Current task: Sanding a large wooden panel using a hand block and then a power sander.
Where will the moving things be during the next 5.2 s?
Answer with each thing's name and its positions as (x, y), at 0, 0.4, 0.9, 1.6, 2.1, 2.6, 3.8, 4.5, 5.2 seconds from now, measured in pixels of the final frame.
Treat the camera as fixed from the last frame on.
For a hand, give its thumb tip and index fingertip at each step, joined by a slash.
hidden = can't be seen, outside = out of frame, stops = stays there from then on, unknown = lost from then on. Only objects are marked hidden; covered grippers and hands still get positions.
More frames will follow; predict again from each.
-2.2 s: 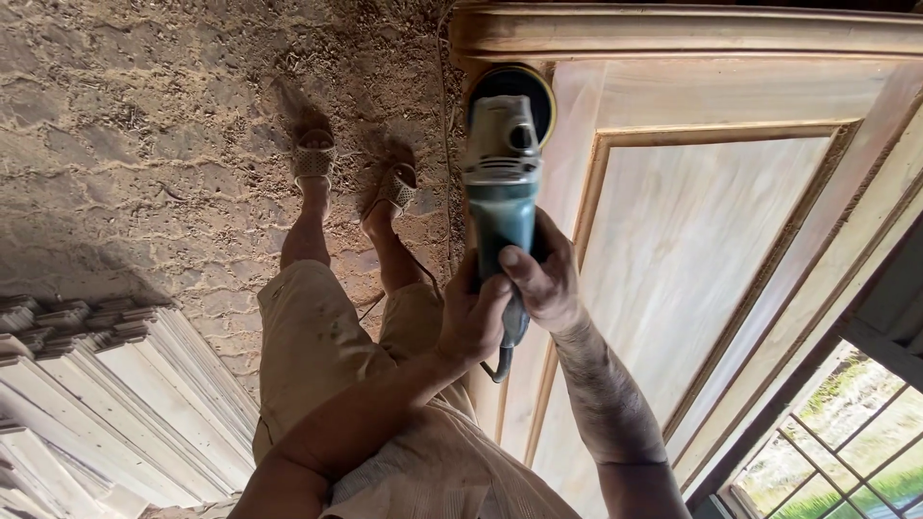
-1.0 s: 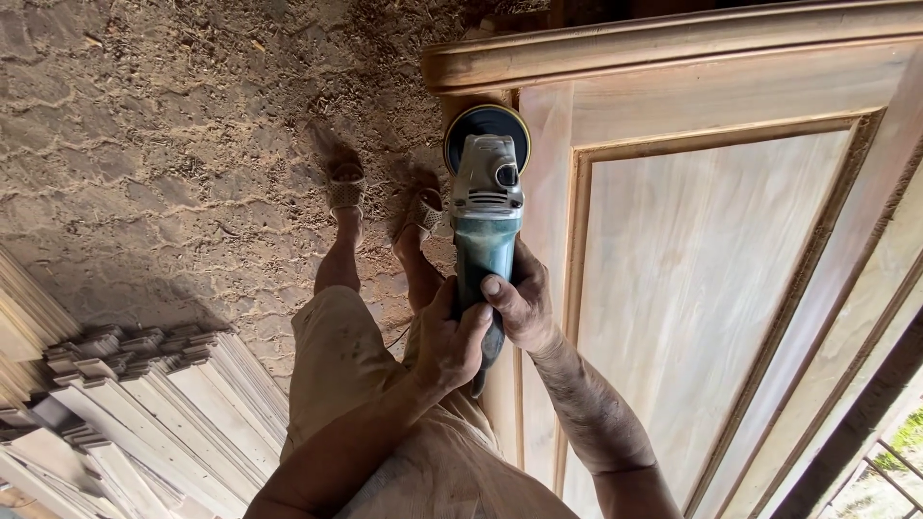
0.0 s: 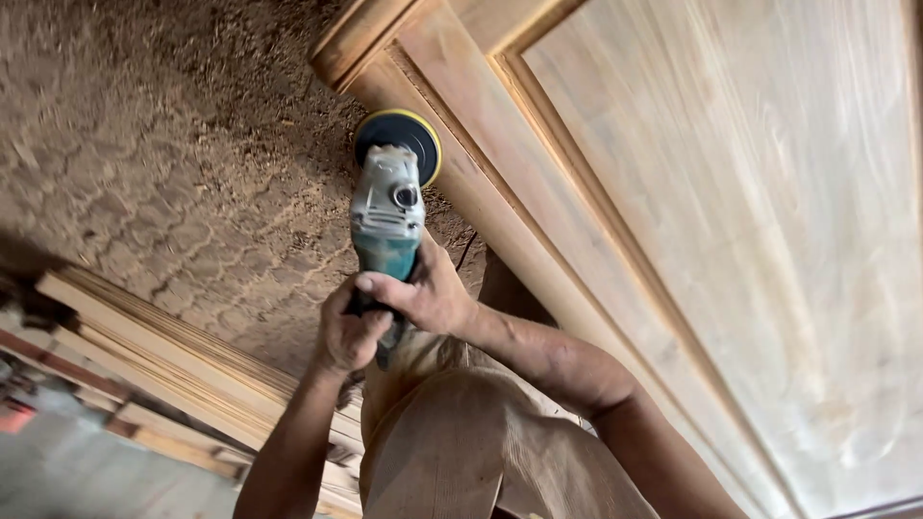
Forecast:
teal power sander with yellow-rimmed disc: (387, 234) (541, 268) (493, 237) (607, 318) (461, 232) (651, 352) (686, 370) (744, 413) (730, 355)
left hand: (402, 312)/(393, 295) (499, 312)/(475, 301) (473, 311)/(480, 300) (566, 356)/(558, 351) (460, 307)/(461, 289) (632, 390)/(625, 395) (672, 404)/(657, 400) (722, 428)/(715, 422) (707, 385)/(702, 377)
right hand: (348, 286)/(365, 242) (493, 295)/(491, 301) (459, 270)/(469, 242) (576, 322)/(575, 317) (435, 276)/(437, 230) (626, 359)/(622, 348) (676, 389)/(661, 363) (735, 420)/(730, 410) (712, 373)/(707, 343)

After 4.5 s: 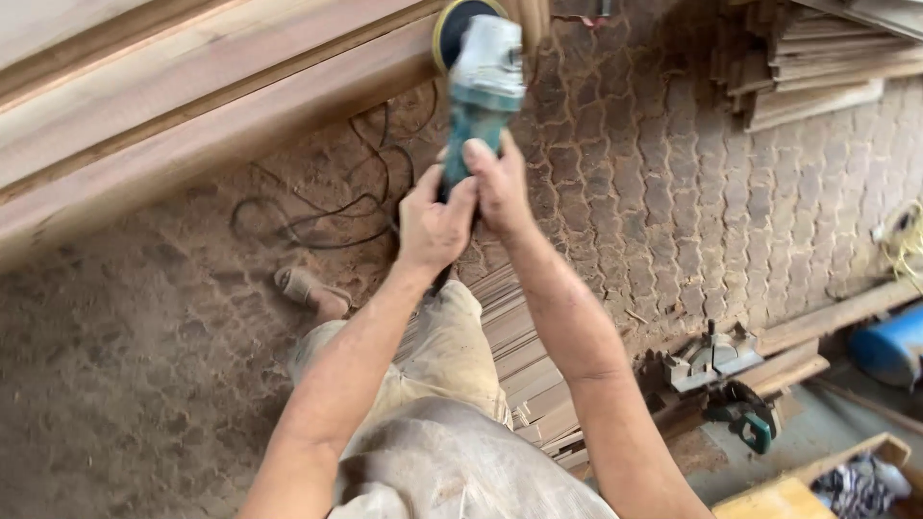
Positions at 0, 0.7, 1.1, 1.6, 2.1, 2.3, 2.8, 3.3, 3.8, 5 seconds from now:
teal power sander with yellow-rimmed disc: (483, 101) (60, 193) (325, 126) (314, 127) outside outside (274, 122) outside outside outside
left hand: (484, 178)/(475, 182) (127, 259)/(148, 246) (348, 196)/(352, 205) (328, 212)/(330, 215) outside outside (256, 216)/(277, 204) outside outside outside
right hand: (457, 146)/(460, 134) (73, 252)/(109, 199) (309, 173)/(320, 154) (316, 166)/(319, 157) outside outside (310, 153)/(305, 149) outside outside outside

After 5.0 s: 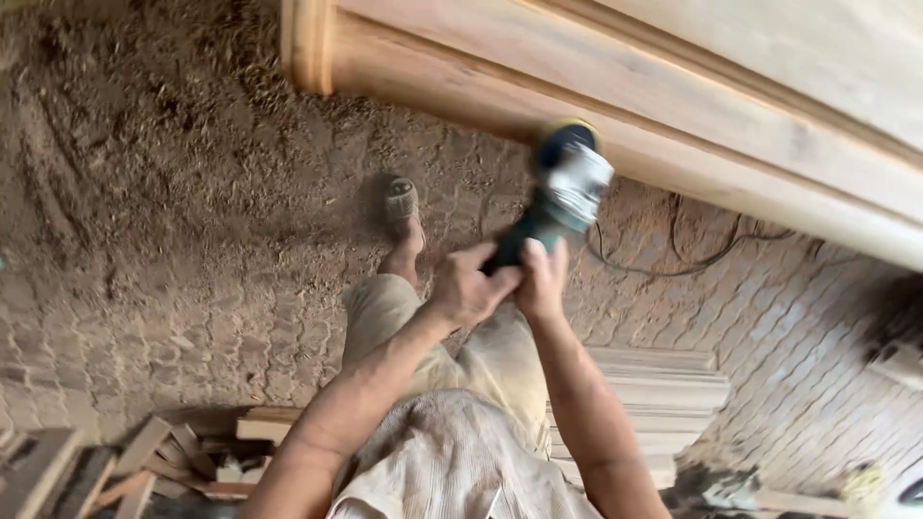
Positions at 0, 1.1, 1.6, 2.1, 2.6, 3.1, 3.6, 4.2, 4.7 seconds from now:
teal power sander with yellow-rimmed disc: (560, 212) (509, 239) (519, 257) (634, 245) (456, 225) (483, 239) (529, 260) (582, 269) (505, 198)
left hand: (523, 268)/(507, 271) (477, 293)/(468, 287) (512, 309)/(506, 311) (599, 296)/(578, 287) (438, 273)/(446, 256) (469, 293)/(458, 279) (498, 310)/(477, 294) (551, 319)/(530, 298) (500, 274)/(508, 265)
right hand: (527, 236)/(529, 232) (462, 259)/(469, 244) (469, 285)/(482, 267) (579, 272)/(594, 266) (415, 261)/(428, 235) (422, 266)/(433, 247) (475, 276)/(483, 269) (528, 273)/(530, 289) (466, 238)/(489, 213)

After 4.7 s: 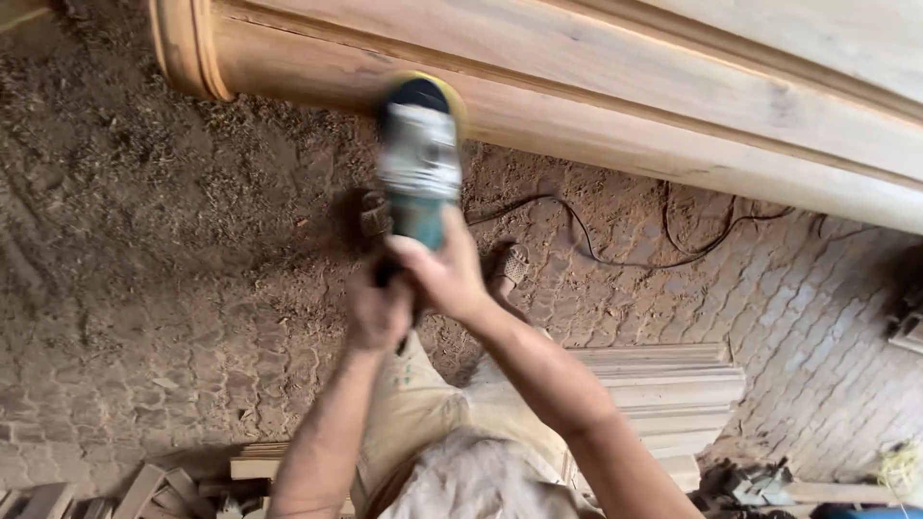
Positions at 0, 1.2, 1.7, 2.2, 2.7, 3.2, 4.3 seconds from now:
teal power sander with yellow-rimmed disc: (418, 189) (729, 240) (696, 239) (664, 219) (896, 207) (883, 211) outside
left hand: (423, 273)/(432, 262) (706, 297)/(695, 297) (675, 297)/(675, 294) (659, 282)/(647, 271) (871, 255)/(868, 260) (862, 256)/(854, 247) outside
right hand: (379, 237)/(405, 207) (701, 263)/(699, 250) (657, 268)/(664, 251) (671, 266)/(657, 220) (876, 236)/(868, 218) (847, 235)/(851, 221) outside

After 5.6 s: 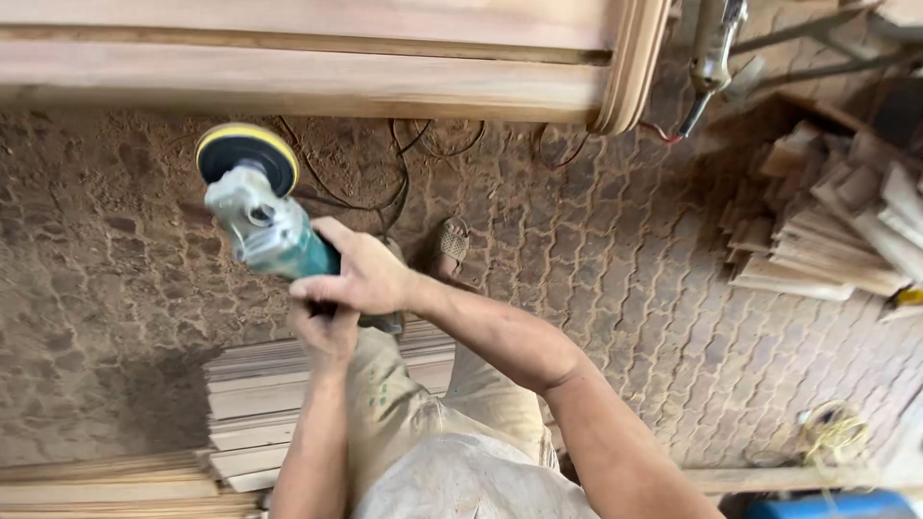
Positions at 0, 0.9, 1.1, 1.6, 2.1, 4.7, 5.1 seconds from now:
teal power sander with yellow-rimmed disc: (280, 242) (340, 306) (329, 346) (457, 371) (468, 409) (215, 211) (236, 226)
left hand: (359, 288)/(339, 289) (395, 315)/(366, 306) (385, 361)/(359, 354) (475, 452)/(454, 424) (487, 501)/(479, 474) (249, 219)/(196, 205) (260, 219)/(217, 218)
right hand: (295, 293)/(304, 233) (403, 101)/(412, 88) (406, 164)/(414, 160) (449, 409)/(449, 395) (456, 420)/(481, 350) unknown

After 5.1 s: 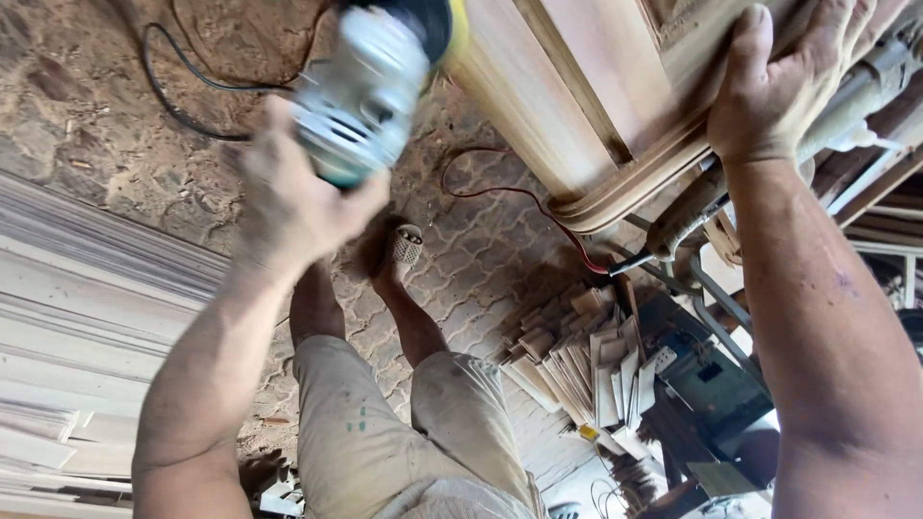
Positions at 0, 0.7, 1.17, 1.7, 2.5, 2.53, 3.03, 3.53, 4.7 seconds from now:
teal power sander with yellow-rimmed disc: (346, 141) (443, 213) (423, 207) (432, 208) (395, 202) (405, 209) (326, 144) (421, 223) (104, 153)
left hand: (381, 151)/(331, 118) (446, 229)/(423, 209) (434, 222)/(406, 176) (449, 221)/(406, 176) (418, 199)/(382, 167) (425, 208)/(391, 169) (360, 133)/(305, 107) (429, 242)/(399, 194) (51, 99)/(31, 146)

